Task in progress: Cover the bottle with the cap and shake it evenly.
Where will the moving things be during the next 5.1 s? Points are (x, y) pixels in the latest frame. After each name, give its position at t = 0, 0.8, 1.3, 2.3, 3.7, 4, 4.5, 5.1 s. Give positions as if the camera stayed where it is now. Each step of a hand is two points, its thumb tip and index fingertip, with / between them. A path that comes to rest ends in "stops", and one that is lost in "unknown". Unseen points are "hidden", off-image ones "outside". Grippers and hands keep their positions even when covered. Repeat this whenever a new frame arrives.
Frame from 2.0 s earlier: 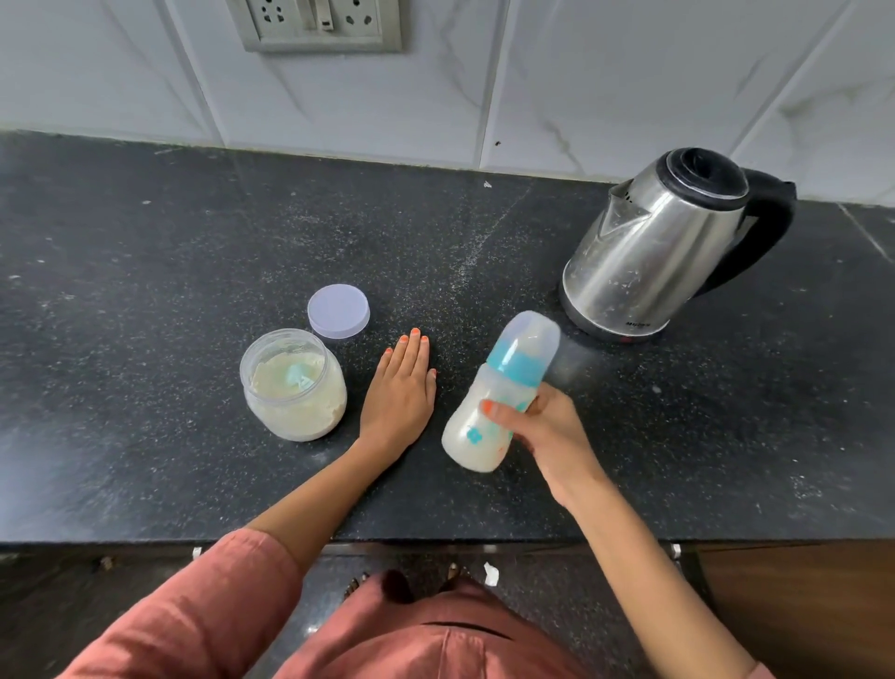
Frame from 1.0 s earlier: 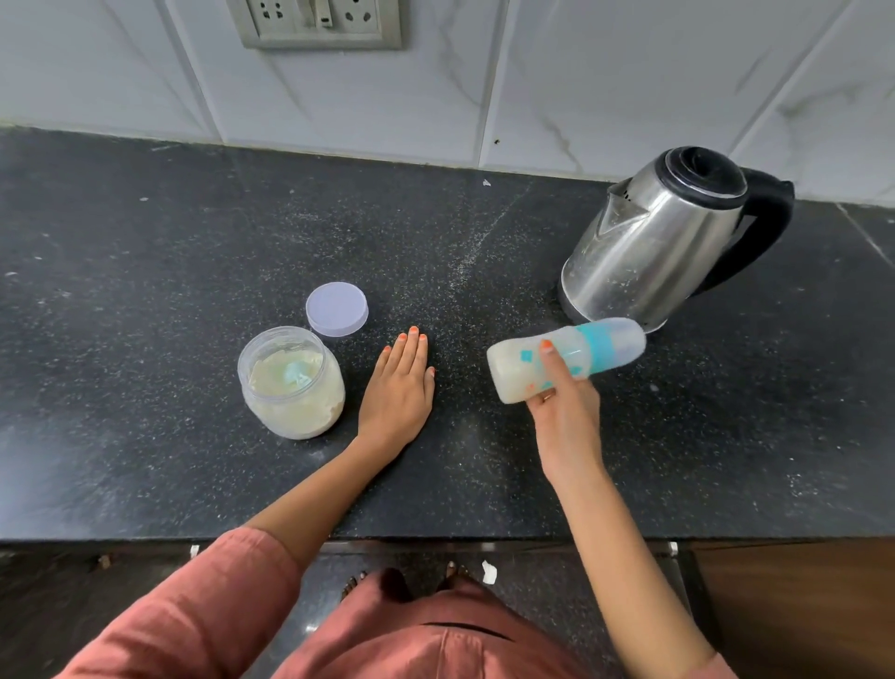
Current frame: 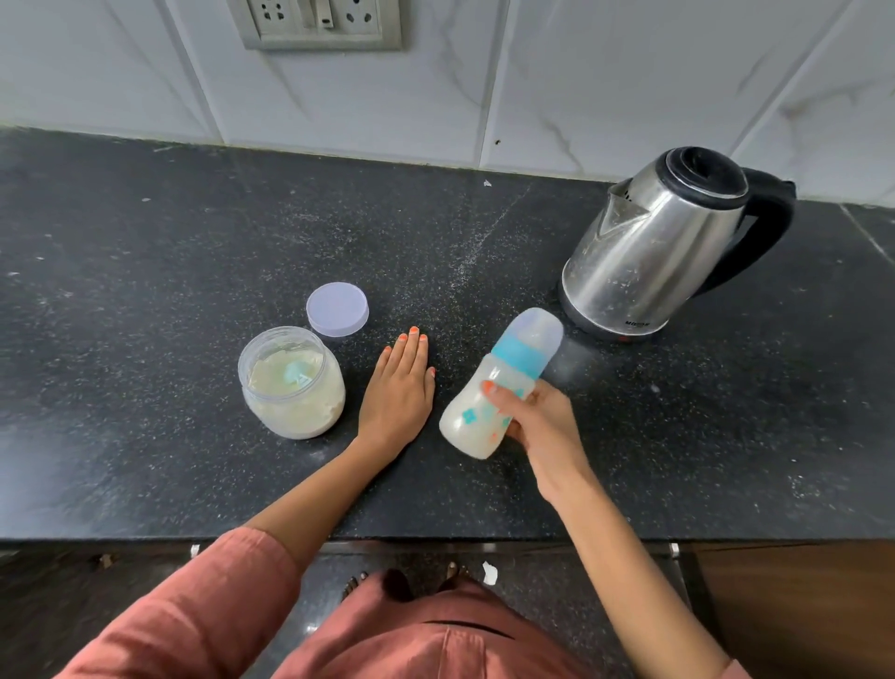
baby bottle with blue collar and clear cap: (502, 384) (506, 378) (555, 356) (511, 383) (504, 388) (493, 401) (501, 393) (567, 360)
right hand: (484, 383)/(489, 368) (485, 380)/(491, 362) (538, 347)/(545, 333) (495, 378)/(498, 365) (488, 387)/(494, 372) (476, 402)/(481, 386) (482, 397)/(489, 377) (542, 349)/(548, 331)

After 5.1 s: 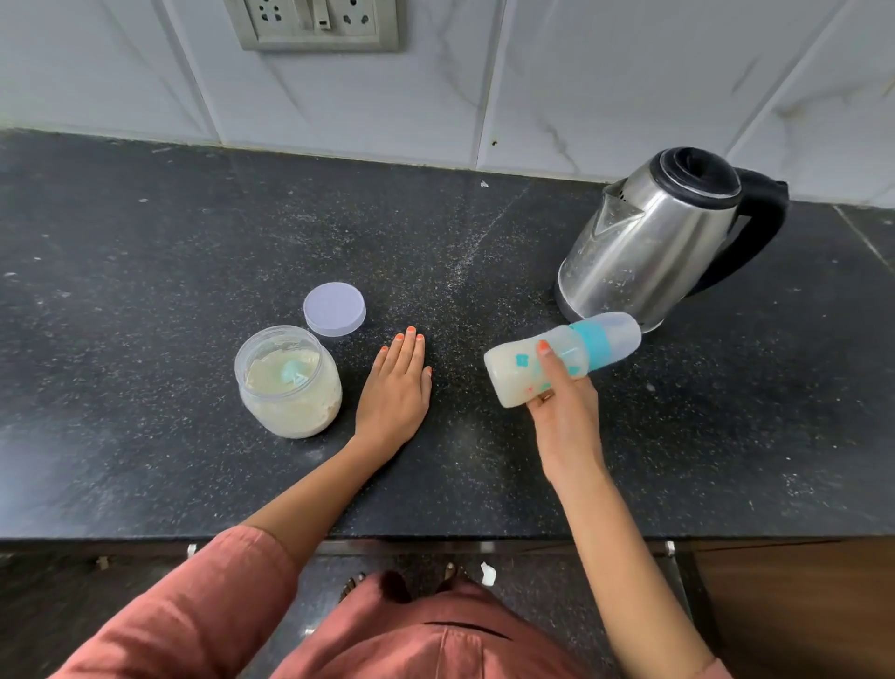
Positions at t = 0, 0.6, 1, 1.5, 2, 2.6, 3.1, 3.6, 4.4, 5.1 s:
baby bottle with blue collar and clear cap: (562, 358) (484, 397) (488, 394) (530, 369) (560, 351) (511, 384) (503, 394) (521, 373) (548, 370) (542, 343)
right hand: (537, 348)/(543, 330) (460, 417)/(471, 386) (466, 406)/(473, 384) (508, 372)/(516, 351) (545, 340)/(545, 324) (489, 383)/(495, 363) (483, 397)/(492, 378) (500, 374)/(509, 356) (581, 339)/(521, 333) (518, 349)/(531, 332)

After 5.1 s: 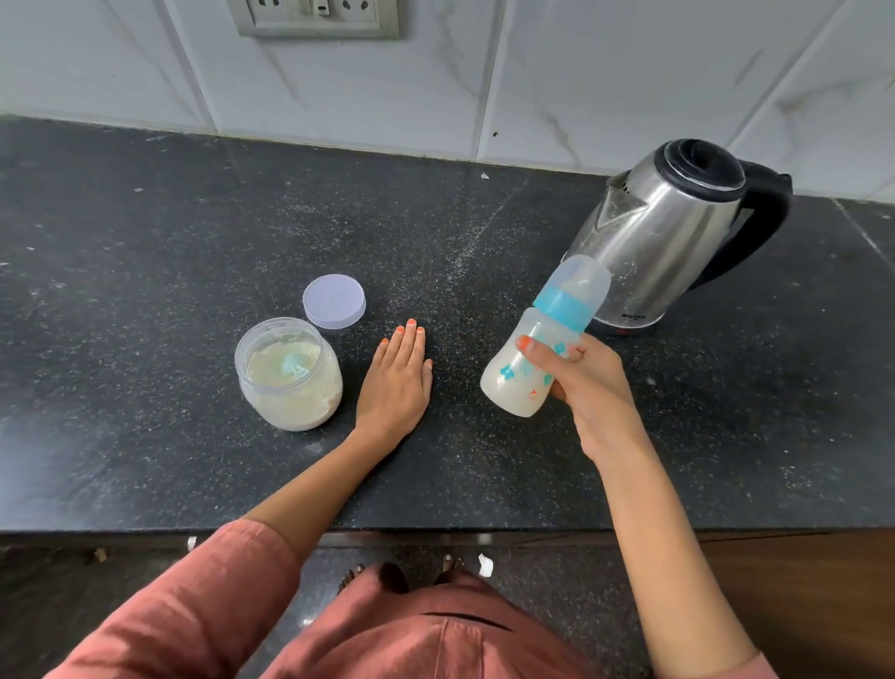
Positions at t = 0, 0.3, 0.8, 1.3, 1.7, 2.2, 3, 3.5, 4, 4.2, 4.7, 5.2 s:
baby bottle with blue collar and clear cap: (545, 336) (573, 330) (580, 353) (580, 334) (564, 339) (518, 359) (518, 373) (538, 352) (569, 335) (513, 369) (574, 330) (575, 331)
right hand: (522, 341)/(535, 324) (557, 351)/(542, 304) (589, 322)/(527, 316) (556, 329)/(562, 317) (556, 327)/(554, 321) (495, 365)/(505, 342) (497, 378)/(504, 359) (523, 350)/(526, 334) (542, 326)/(550, 308) (493, 373)/(502, 350) (561, 319)/(563, 305) (555, 322)/(561, 306)

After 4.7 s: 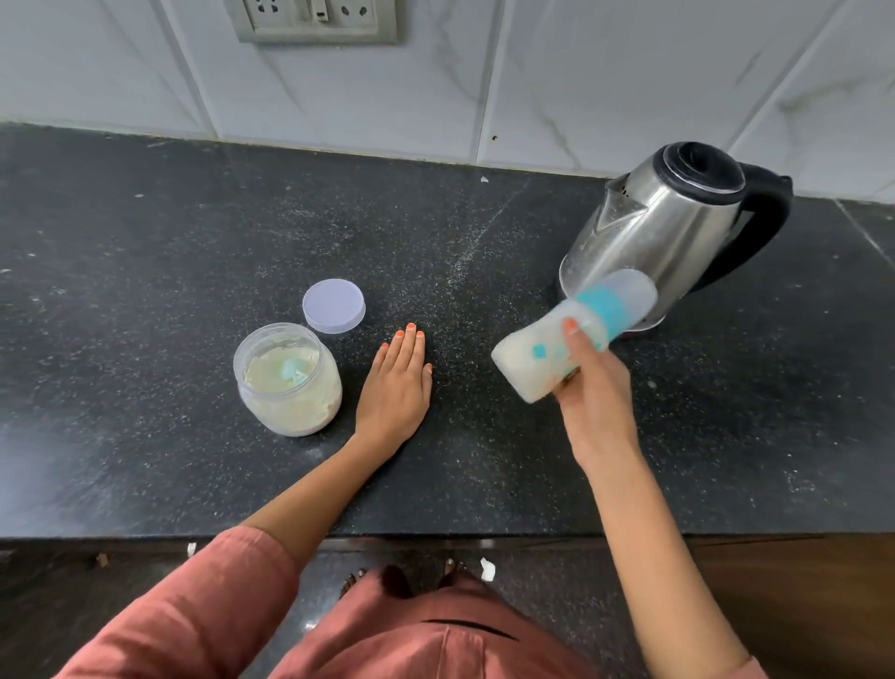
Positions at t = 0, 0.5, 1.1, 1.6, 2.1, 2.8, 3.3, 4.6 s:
baby bottle with blue collar and clear cap: (573, 335) (575, 336) (510, 376) (566, 344) (546, 353) (569, 350) (544, 356) (509, 380)
right hand: (560, 324)/(562, 309) (554, 326)/(560, 310) (494, 378)/(500, 358) (555, 332)/(556, 320) (530, 347)/(533, 331) (554, 339)/(555, 323) (524, 352)/(532, 334) (504, 382)/(500, 359)

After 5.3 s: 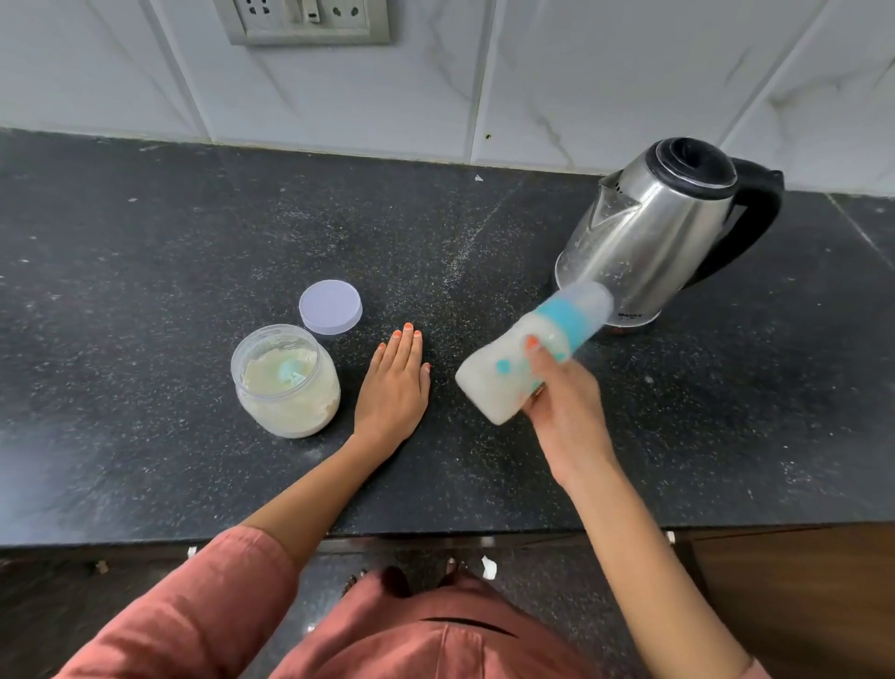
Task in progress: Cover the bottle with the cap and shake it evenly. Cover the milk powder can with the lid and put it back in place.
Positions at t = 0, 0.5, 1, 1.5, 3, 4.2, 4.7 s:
baby bottle with blue collar and clear cap: (534, 351) (510, 375) (560, 338) (569, 334) (486, 250) stops
left hand: (424, 361)/(413, 325) (424, 360)/(414, 325) (424, 361)/(413, 324) (423, 362)/(413, 327) (421, 368)/(410, 350) (424, 361)/(416, 322) (344, 333)/(348, 284)
right hand: (530, 338)/(526, 326) (502, 381)/(500, 358) (554, 329)/(552, 317) (557, 324)/(558, 312) (470, 267)/(495, 238) (477, 321)/(479, 306) (385, 299)/(382, 283)

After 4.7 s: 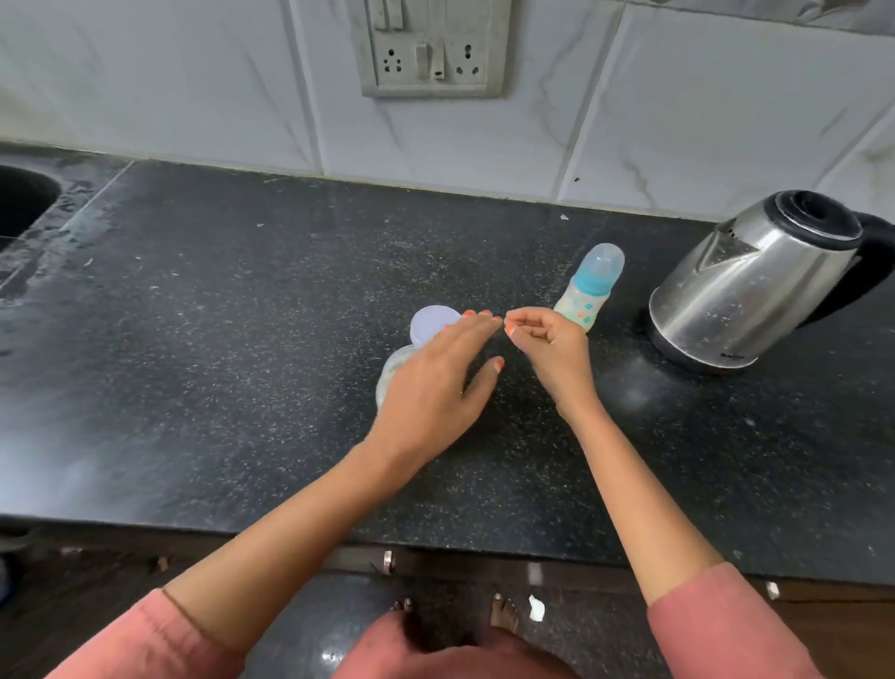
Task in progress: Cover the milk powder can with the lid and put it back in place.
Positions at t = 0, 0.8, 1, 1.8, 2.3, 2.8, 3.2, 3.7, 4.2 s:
round lavender jar lid: (435, 326) (435, 329) (436, 322) (415, 378) stops
left hand: (499, 356)/(499, 312) (425, 437)/(419, 351) (434, 434)/(420, 350) stops
right hand: (508, 327)/(506, 312) (418, 351)/(416, 305) (421, 341)/(419, 295) (403, 409)/(374, 339) (385, 400)/(392, 338) (434, 399)/(363, 371) (374, 402)/(411, 350) (415, 418)/(370, 367) (413, 425)/(377, 345)

